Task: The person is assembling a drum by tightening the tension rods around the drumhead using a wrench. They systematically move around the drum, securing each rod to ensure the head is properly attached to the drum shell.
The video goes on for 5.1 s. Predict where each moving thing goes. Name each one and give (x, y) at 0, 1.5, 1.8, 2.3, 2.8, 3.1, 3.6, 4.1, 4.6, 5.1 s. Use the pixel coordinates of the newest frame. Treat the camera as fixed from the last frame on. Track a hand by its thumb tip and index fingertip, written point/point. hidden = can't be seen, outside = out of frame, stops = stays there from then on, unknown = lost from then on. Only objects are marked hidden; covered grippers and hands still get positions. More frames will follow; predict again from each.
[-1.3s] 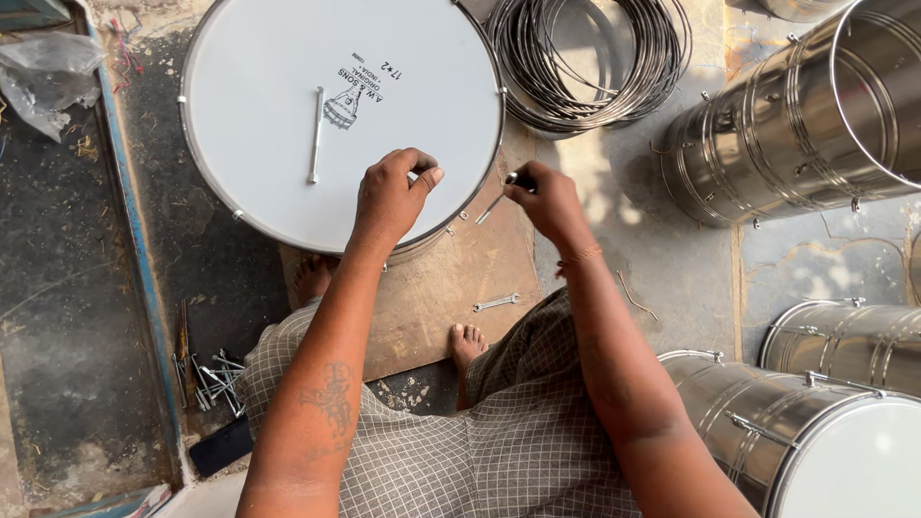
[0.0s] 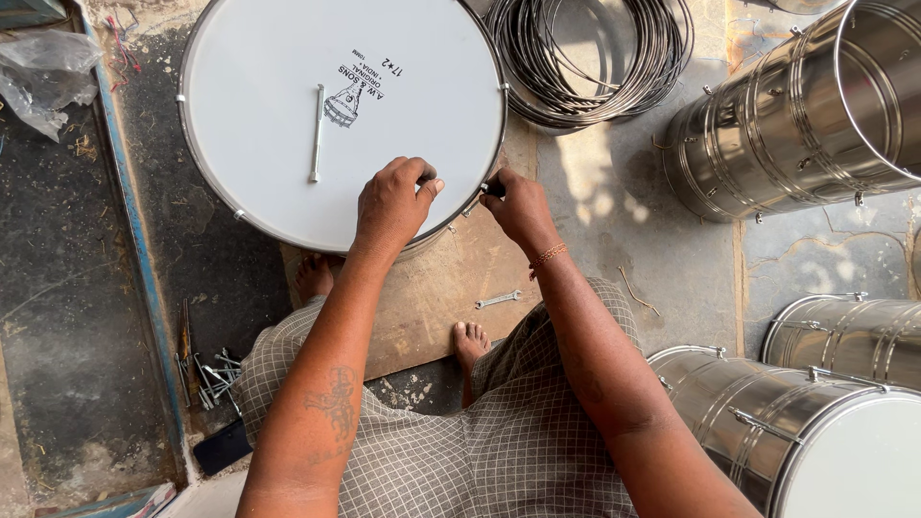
steel drum with white printed drumhead: (343, 112) (371, 86) (370, 81) (398, 71) (395, 73) (389, 75) (383, 78) (381, 82) (373, 85) (362, 88)
left hand: (439, 183)/(428, 183) (526, 132)/(511, 126) (551, 167)/(535, 152) (559, 154)/(544, 148) (559, 152)/(541, 147) (555, 153)/(539, 148) (554, 152)/(537, 148) (553, 152)/(538, 147) (551, 151)/(533, 150) (549, 154)/(530, 152)
right hand: (482, 200)/(492, 193) (496, 219)/(499, 213) (483, 204)/(490, 191) (479, 201)/(489, 190) (482, 196)/(490, 183) (480, 195)/(487, 183) (473, 205)/(486, 184) (530, 168)/(541, 151) (483, 201)/(489, 187) (476, 198)/(486, 188)

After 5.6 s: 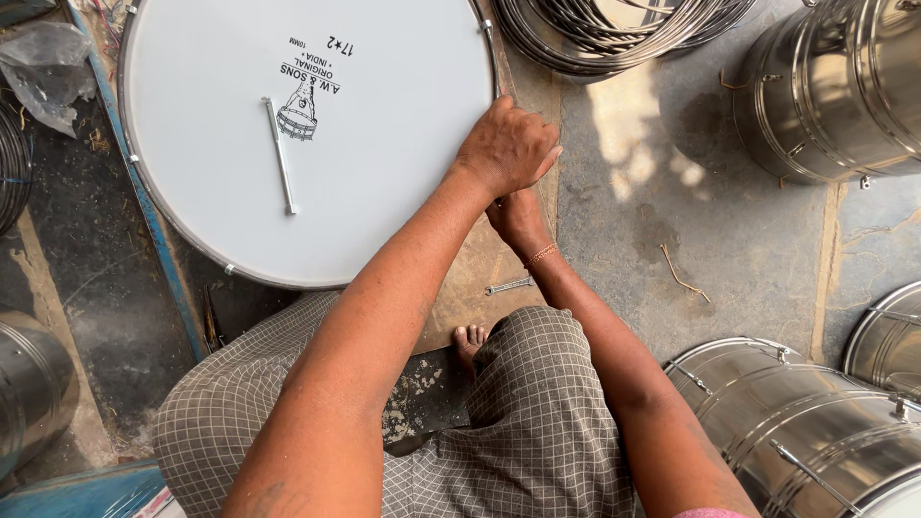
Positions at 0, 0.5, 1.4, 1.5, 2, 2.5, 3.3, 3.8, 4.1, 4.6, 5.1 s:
steel drum with white printed drumhead: (309, 112) (308, 111) (302, 117) (303, 112) (324, 122) (330, 150) (352, 156) stops
silver tension rod: hidden hidden hidden hidden (474, 202) (490, 168) (491, 176) stops
silver tension rod: (281, 155) (281, 155) (281, 155) (281, 155) (281, 155) (281, 155) (298, 226) (300, 228) (302, 227) (297, 232) (306, 232)
left hand: (557, 151)/(530, 149) (555, 146)/(530, 145) (551, 154)/(525, 148) (553, 154)/(526, 147) (207, 190)/(130, 181) (270, 258)/(252, 252) (331, 235)/(332, 241) stops
right hand: (488, 194)/(494, 192) (488, 189)/(491, 185) (484, 184)/(483, 173) (483, 175)/(481, 154) (484, 217)/(494, 186) (524, 150)/(528, 128) (339, 271)/(355, 261) (346, 276)/(369, 250) (345, 274)/(367, 251) (335, 279)/(352, 256) (339, 283)/(362, 253)

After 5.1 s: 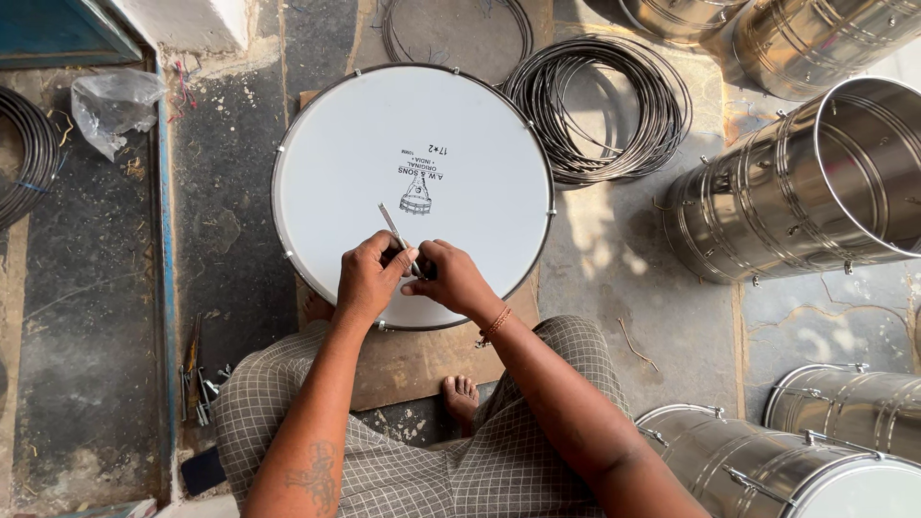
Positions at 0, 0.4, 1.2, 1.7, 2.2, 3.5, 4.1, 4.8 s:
silver tension rod: (400, 239) (389, 236) (502, 239) (519, 247) hidden (537, 228) stops
left hand: (415, 248)/(405, 255) (407, 244)/(397, 251) (474, 286)/(457, 271) (432, 235)/(414, 218) (280, 230)/(273, 233) (496, 277)/(481, 271) stops
right hand: (404, 292)/(427, 268) (406, 296)/(429, 277) (502, 213)/(491, 211) (517, 223)/(520, 225) (533, 238)/(545, 243) (536, 220)/(548, 219) (525, 235)/(533, 227) (524, 237)/(535, 227)

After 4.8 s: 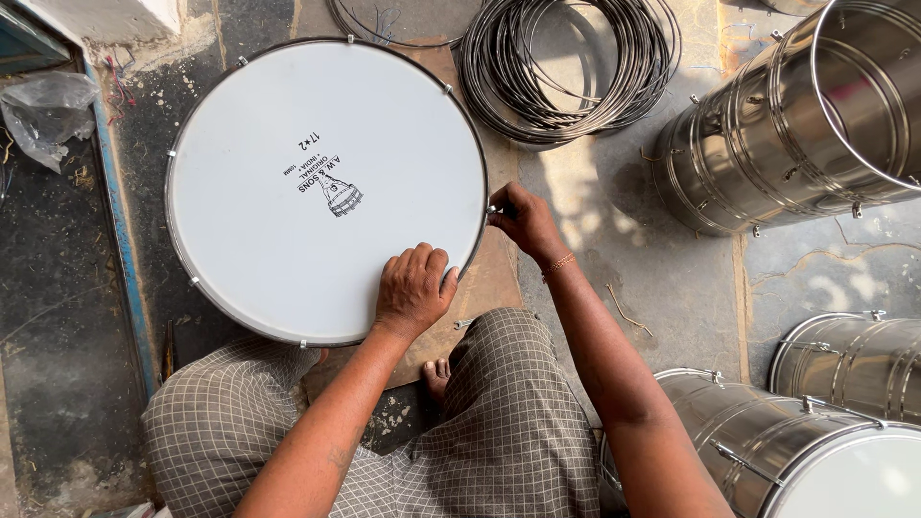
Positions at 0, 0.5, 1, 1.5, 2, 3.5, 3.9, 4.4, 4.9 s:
steel drum with white printed drumhead: (327, 191) (327, 204) (329, 210) (333, 185) (336, 193) (329, 196) stops
silver tension rod: (492, 210) (486, 220) (487, 229) hidden hidden hidden hidden hidden hidden
left hand: (455, 271)/(439, 264) (399, 319)/(405, 324) (444, 308)/(424, 303) (537, 210)/(522, 195) (509, 228)/(496, 224) (505, 223)/(497, 221) (505, 220)/(500, 222) (507, 220)/(500, 222) (509, 213)/(502, 217)
right hand: (485, 218)/(496, 206) (482, 229)/(491, 219) (480, 241)/(495, 231) (505, 257)/(506, 255) (481, 258)/(483, 249) (479, 250)/(487, 235) (514, 223)/(520, 208) (495, 241)/(506, 224) (482, 247)/(487, 239)

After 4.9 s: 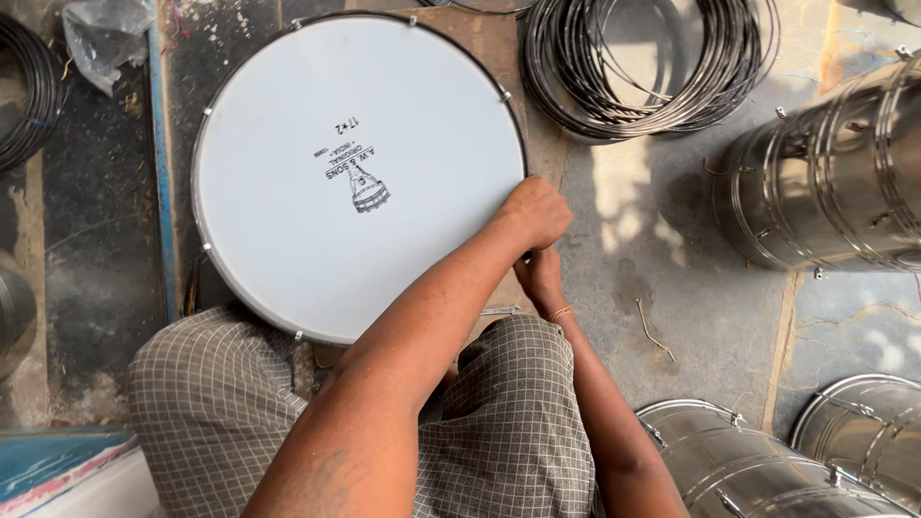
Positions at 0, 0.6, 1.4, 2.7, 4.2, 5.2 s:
steel drum with white printed drumhead: (360, 177) (361, 175) (363, 175) (349, 191) (360, 172) (332, 160)
small silver wrench: (501, 309) (501, 309) (501, 309) (501, 309) hidden (398, 340)
left hand: (549, 224)/(541, 226) (545, 227)/(537, 227) (545, 224)/(535, 224) (552, 218)/(542, 221) (397, 293)/(440, 255) (379, 317)/(404, 275)
right hand: (515, 251)/(522, 243) (524, 244)/(525, 243) (521, 243)/(525, 241) (535, 260)/(539, 254) (608, 243)/(614, 238) (390, 348)/(396, 347)

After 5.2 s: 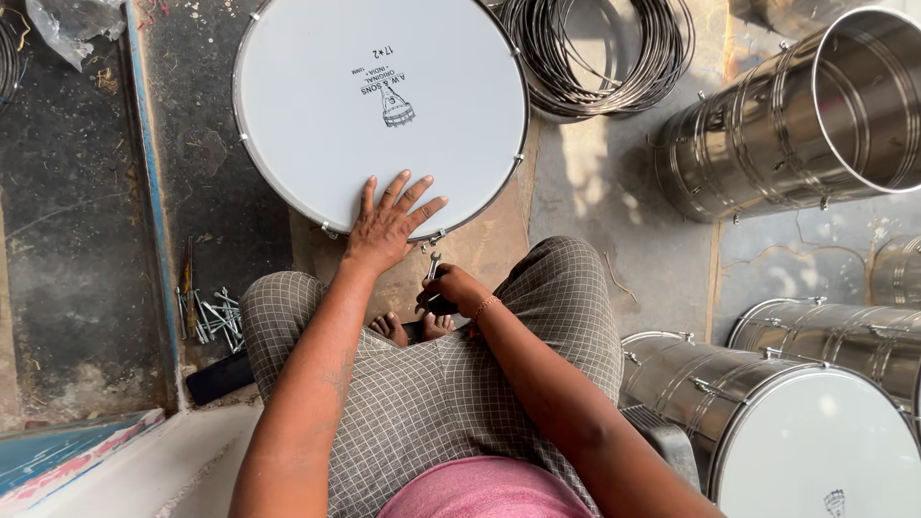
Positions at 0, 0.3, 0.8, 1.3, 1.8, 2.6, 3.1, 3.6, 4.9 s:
steel drum with white printed drumhead: (380, 104) (380, 107) (378, 96) (385, 75) (402, 64) (401, 71) (403, 70) (407, 72) (400, 67)
small silver wrench: (432, 269) (428, 267) (496, 208) (571, 135) (507, 208) (520, 179) (484, 226) (525, 186) (532, 178)
left hand: (419, 246)/(445, 199) (408, 246)/(440, 199) (416, 227)/(443, 180) (481, 193)/(496, 140) (528, 151)/(520, 109) (522, 161)/(517, 109) stops
right hand: (422, 280)/(425, 281) (417, 277)/(422, 278) (495, 223)/(485, 229) (561, 132)/(560, 138) (494, 223)/(494, 226) (508, 191)/(513, 198) (465, 229)/(460, 223) (504, 199)/(500, 202) (522, 196)/(524, 203)

